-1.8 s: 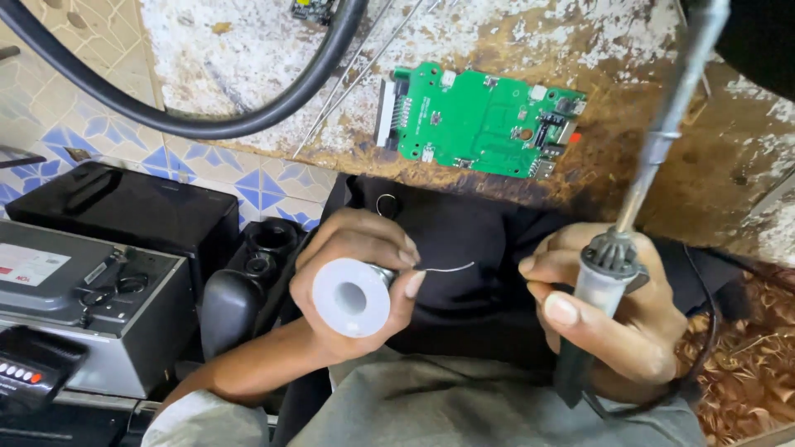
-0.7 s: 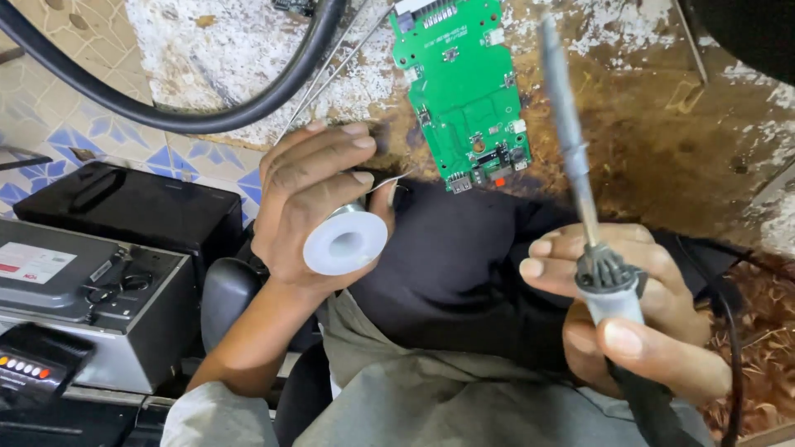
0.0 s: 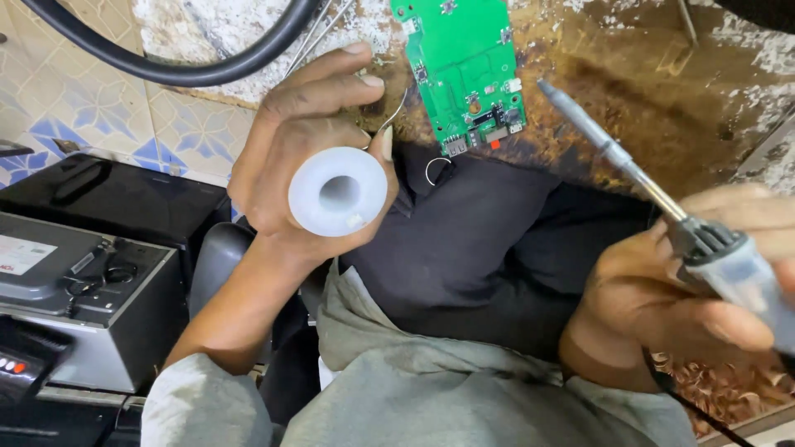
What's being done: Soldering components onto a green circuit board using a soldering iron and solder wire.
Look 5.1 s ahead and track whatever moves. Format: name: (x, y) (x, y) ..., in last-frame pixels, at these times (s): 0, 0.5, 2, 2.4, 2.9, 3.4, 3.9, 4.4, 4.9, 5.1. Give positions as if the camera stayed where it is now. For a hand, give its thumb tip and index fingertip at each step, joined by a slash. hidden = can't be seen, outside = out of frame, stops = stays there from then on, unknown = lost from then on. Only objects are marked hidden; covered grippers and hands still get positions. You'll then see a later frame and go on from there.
white spool of solder wire: (338, 190) (355, 171) (357, 174) (359, 174) (363, 180) (361, 179) (359, 179) (358, 178) (348, 179) (348, 182)
soldering iron: (706, 242) (616, 195) (598, 201) (583, 194) (599, 208) (608, 218) (604, 217) (566, 197) (584, 245) (575, 242)
left hand: (380, 140)/(368, 141) (399, 124)/(393, 136) (379, 114)/(396, 130) (385, 120)/(397, 130) (404, 127)/(396, 130) (393, 133)/(398, 126) (390, 129)/(395, 115) (390, 127)/(396, 122) (385, 137)/(386, 136) (397, 126)/(382, 142)
right hand: (750, 339)/(701, 264) (665, 204)/(636, 211) (641, 226)/(622, 212) (611, 230)/(589, 216) (642, 242)/(592, 239) (660, 240)/(597, 250) (651, 245)/(646, 235) (602, 227)/(630, 205) (620, 273)/(615, 242) (602, 268)/(571, 257)

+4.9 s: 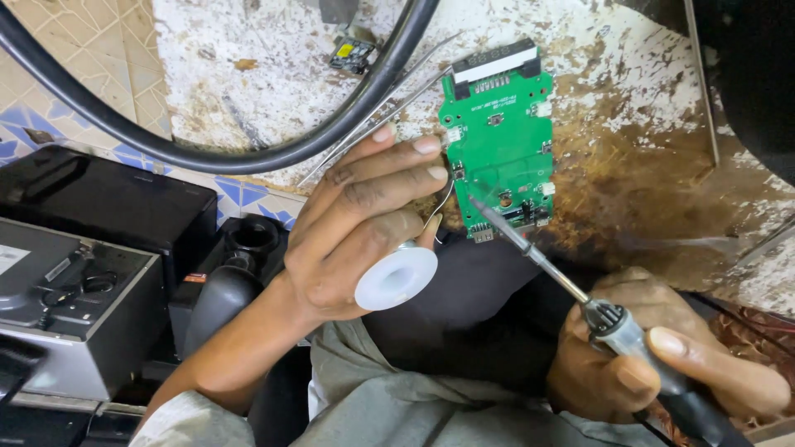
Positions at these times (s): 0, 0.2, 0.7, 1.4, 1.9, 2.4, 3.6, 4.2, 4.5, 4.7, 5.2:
white spool of solder wire: (396, 273) (395, 274) (400, 271) (406, 271) (402, 270) (400, 271) (404, 268) (403, 263) (402, 266) (399, 269) (402, 257)
soldering iron: (604, 318) (601, 324) (580, 326) (583, 322) (584, 302) (587, 294) (594, 302) (599, 295) (604, 292) (609, 300) (650, 327)
left hand: (440, 239)/(433, 225) (448, 221)/(428, 230) (454, 216)/(431, 226) (461, 216)/(436, 224) (454, 215)/(438, 223) (455, 216)/(433, 223) (449, 210)/(443, 196) (444, 205)/(440, 192) (439, 212)/(431, 197) (436, 220)/(430, 204) (461, 206)/(431, 206)
right hand: (639, 352)/(635, 319) (634, 364)/(592, 331) (640, 347)/(581, 332) (642, 340)/(578, 326) (631, 352)/(626, 319) (621, 352)/(659, 317) (618, 352)/(575, 315) (621, 349)/(583, 312) (628, 345)/(582, 310) (636, 360)/(587, 313) (695, 397)/(634, 342)

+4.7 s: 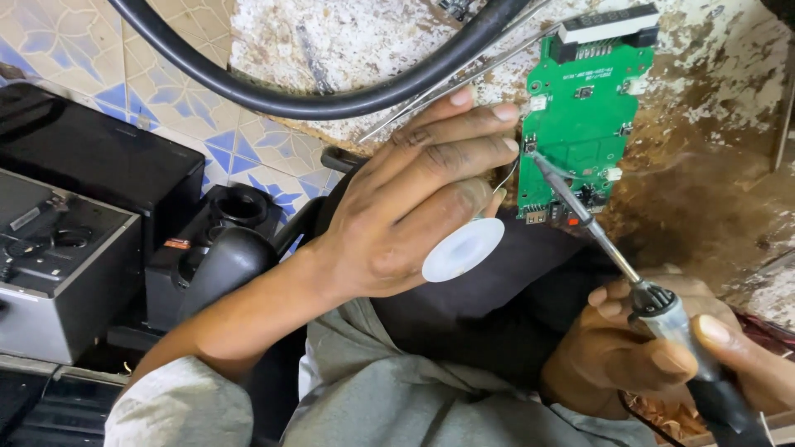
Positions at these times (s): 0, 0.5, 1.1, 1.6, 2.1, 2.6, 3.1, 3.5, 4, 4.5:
white spool of solder wire: (462, 247) (461, 236) (430, 222) (456, 204) (451, 197) (456, 202) stops
soldering iron: (651, 299) (686, 330) (660, 353) (680, 339) (651, 191) (656, 227) (676, 415) outside outside outside
green circuit board: (580, 119) (580, 119) (580, 119) (580, 119) (582, 146) (575, 175) (601, 329) (575, 446) outside (529, 444)
left hand: (512, 200)/(501, 183) (527, 190)/(501, 186) (478, 195)/(470, 170) (515, 220)/(488, 159) (517, 201)/(486, 144) (503, 226)/(474, 129) (491, 351)/(488, 240) outside/(528, 400) outside outside/(503, 443)
right hand: (687, 359)/(617, 312) (735, 399)/(661, 343) (669, 379)/(635, 347) (653, 390)/(687, 367) (522, 248)/(613, 235) (535, 230)/(607, 283) (565, 382)/outside outside outside (574, 416)/(513, 405)

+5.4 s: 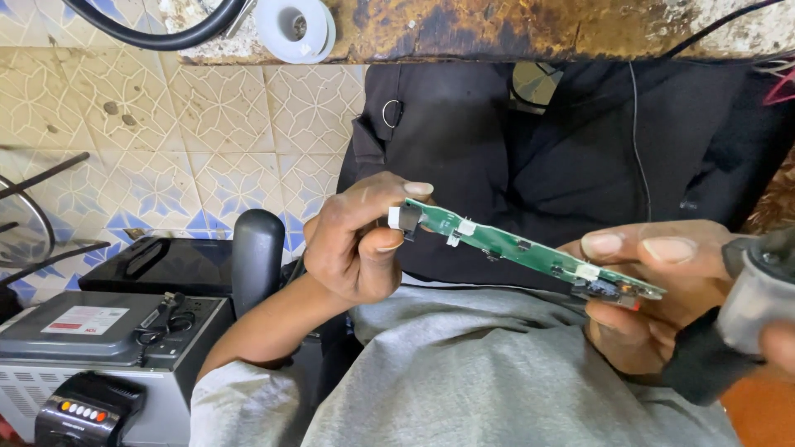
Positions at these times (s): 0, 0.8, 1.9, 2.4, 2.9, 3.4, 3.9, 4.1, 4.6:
soldering iron: (770, 261) (746, 123) (668, 122) (648, 116) (719, 87) (654, 78) (555, 143) (576, 140) (601, 143)
green circuit board: (519, 252) (503, 208) (483, 205) (474, 206) (528, 204) (404, 155) (411, 196) (438, 217) (447, 224)
left hand: (383, 239)/(399, 198) (389, 170)/(409, 175) (379, 178)/(400, 182) (375, 197)/(391, 191) (425, 203)/(446, 214) (423, 203)/(444, 196) (430, 217)/(380, 120) (404, 200)/(341, 107) (439, 227)/(414, 196)
right hand: (636, 280)/(587, 248) (597, 259)/(742, 206) (582, 239)/(680, 195) (576, 223)/(660, 186) (597, 261)/(720, 161) (535, 258)/(633, 164) (476, 252)/(524, 229) (492, 252)/(546, 221) (515, 252)/(548, 229)

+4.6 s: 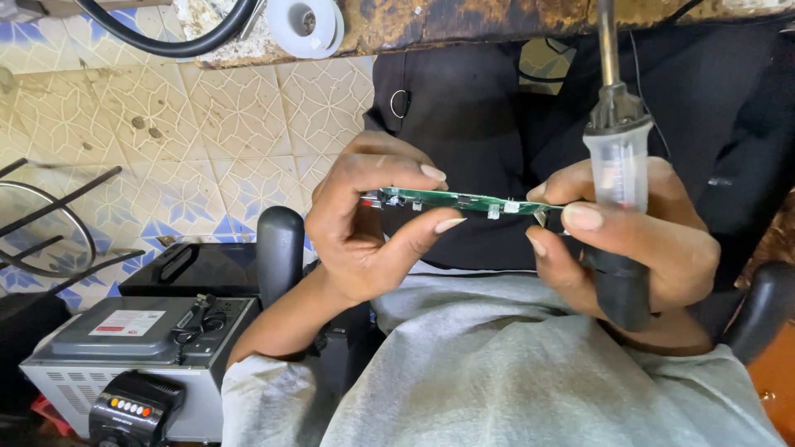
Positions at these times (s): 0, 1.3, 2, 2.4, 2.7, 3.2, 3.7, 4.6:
white spool of solder wire: (306, 22) (306, 22) (306, 22) (306, 22) (306, 22) (290, 11) (272, 24) (347, 73)
soldering iron: (616, 112) (605, 152) (550, 45) outside outside outside outside outside
green circuit board: (462, 204) (465, 207) (419, 98) (411, 39) (407, 22) (394, 1) outside outside
left hand: (454, 207)/(427, 178) (459, 204)/(435, 188) (396, 83)/(398, 72) (393, 22)/outside (395, 67)/(360, 1) (331, 24)/outside (306, 8)/outside (377, 24)/outside
right hand: (533, 230)/(565, 203) (529, 226)/(560, 235) (495, 141)/(507, 122) (458, 53)/(450, 30) (465, 39)/(443, 24) (446, 27)/(431, 5) (476, 16)/(459, 10) (458, 52)/(443, 41)

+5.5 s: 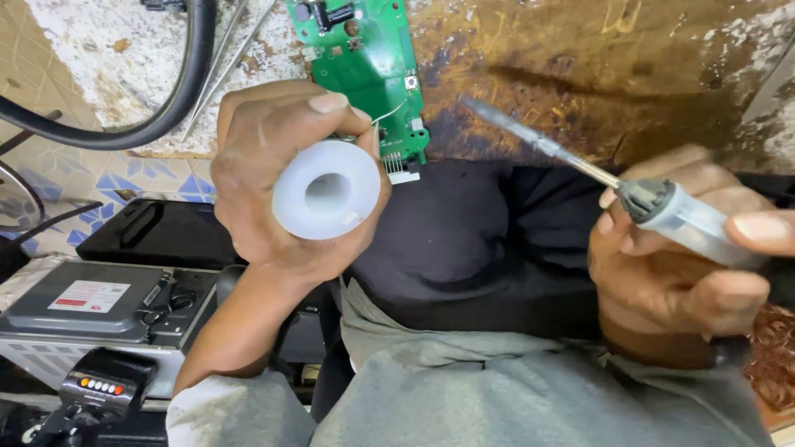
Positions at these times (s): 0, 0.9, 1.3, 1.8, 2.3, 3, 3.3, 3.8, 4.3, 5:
white spool of solder wire: (327, 189) (362, 188) (367, 186) (370, 183) (374, 182) (378, 181) (381, 182) (386, 185) stops
soldering iron: (645, 200) (595, 160) (589, 153) (602, 192) (577, 183) (575, 181) (576, 179) (574, 180) (573, 182) (572, 190)
left hand: (375, 132)/(332, 107) (396, 136)/(366, 121) (399, 133)/(373, 117) (398, 127)/(373, 113) (401, 127)/(375, 110) (403, 124)/(379, 110) (405, 123)/(386, 110) (404, 134)/(393, 116) (405, 137)/(397, 111) (406, 123)/(397, 110)
right hand: (713, 276)/(665, 247) (699, 200)/(599, 226) (687, 195)/(667, 162) (681, 249)/(660, 235) (659, 248)/(640, 235) (650, 238)/(638, 239) (649, 233)/(646, 233) (653, 231)/(639, 238) (679, 260)/(640, 231) (676, 280)/(633, 247)

